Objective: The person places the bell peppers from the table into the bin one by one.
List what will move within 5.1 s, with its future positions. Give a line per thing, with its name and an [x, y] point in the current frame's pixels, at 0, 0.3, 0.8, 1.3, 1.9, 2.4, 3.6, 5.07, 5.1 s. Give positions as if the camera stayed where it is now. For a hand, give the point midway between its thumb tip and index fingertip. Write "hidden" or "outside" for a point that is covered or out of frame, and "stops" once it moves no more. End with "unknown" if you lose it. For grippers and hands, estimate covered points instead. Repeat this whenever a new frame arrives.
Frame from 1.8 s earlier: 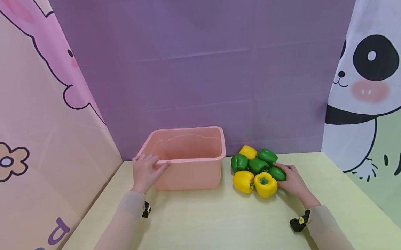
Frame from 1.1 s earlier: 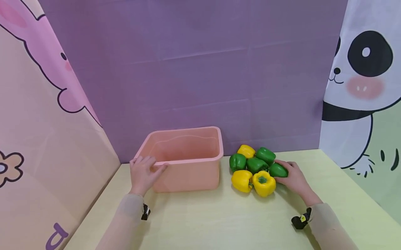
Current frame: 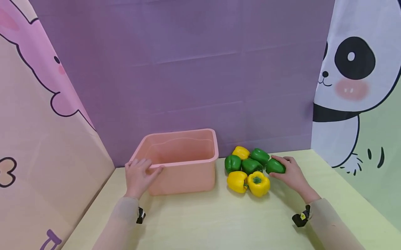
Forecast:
green bell pepper: [275, 167] [275, 165] [275, 163] [274, 163] [271, 161] [266, 156] [257, 154] [250, 150] [250, 150]
right hand: [264, 163] [264, 162] [263, 160] [262, 159] [258, 158] [254, 153] [245, 152] [238, 147] [238, 147]

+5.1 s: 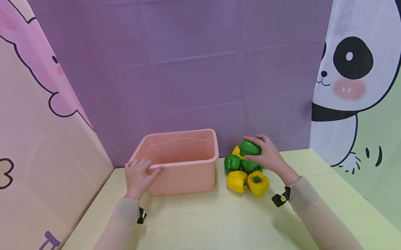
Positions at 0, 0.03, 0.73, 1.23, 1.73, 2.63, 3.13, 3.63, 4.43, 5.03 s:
green bell pepper: [250, 149] [250, 149] [246, 148] [243, 146] [240, 145] [232, 143] [226, 142] [224, 142] [219, 142] [212, 143]
right hand: [238, 147] [238, 147] [234, 146] [232, 144] [228, 143] [220, 141] [215, 140] [213, 141] [208, 140] [201, 140]

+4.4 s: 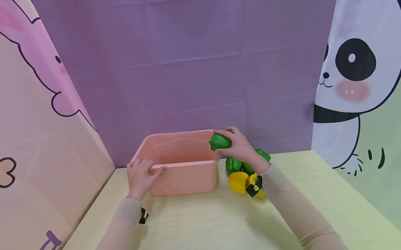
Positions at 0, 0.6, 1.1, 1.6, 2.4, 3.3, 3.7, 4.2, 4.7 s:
green bell pepper: [221, 142] [214, 143] [210, 144] [205, 145] [201, 147] [196, 149] [194, 148] [194, 151] [194, 153]
right hand: [209, 141] [203, 141] [199, 142] [195, 143] [190, 145] [186, 147] [184, 146] [184, 149] [184, 152]

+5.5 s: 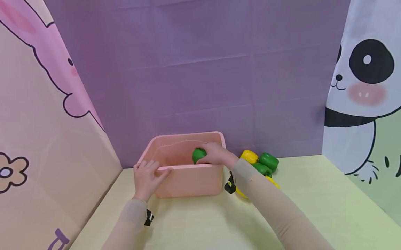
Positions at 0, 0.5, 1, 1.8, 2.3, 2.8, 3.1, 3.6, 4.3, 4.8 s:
green bell pepper: [200, 156] [195, 157] [193, 159] [193, 163] hidden hidden hidden hidden hidden hidden
right hand: [189, 156] [185, 155] [185, 159] [187, 165] [189, 167] [186, 163] [191, 153] [218, 149] [261, 169] [262, 182]

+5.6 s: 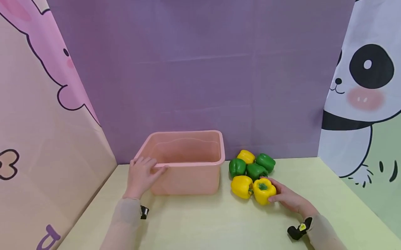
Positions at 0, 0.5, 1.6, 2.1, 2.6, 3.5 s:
yellow bell pepper: [264, 191] [264, 191] [265, 191] [265, 190] [266, 189] [270, 184]
right hand: [257, 186] [256, 186] [257, 185] [258, 185] [258, 183] [260, 178]

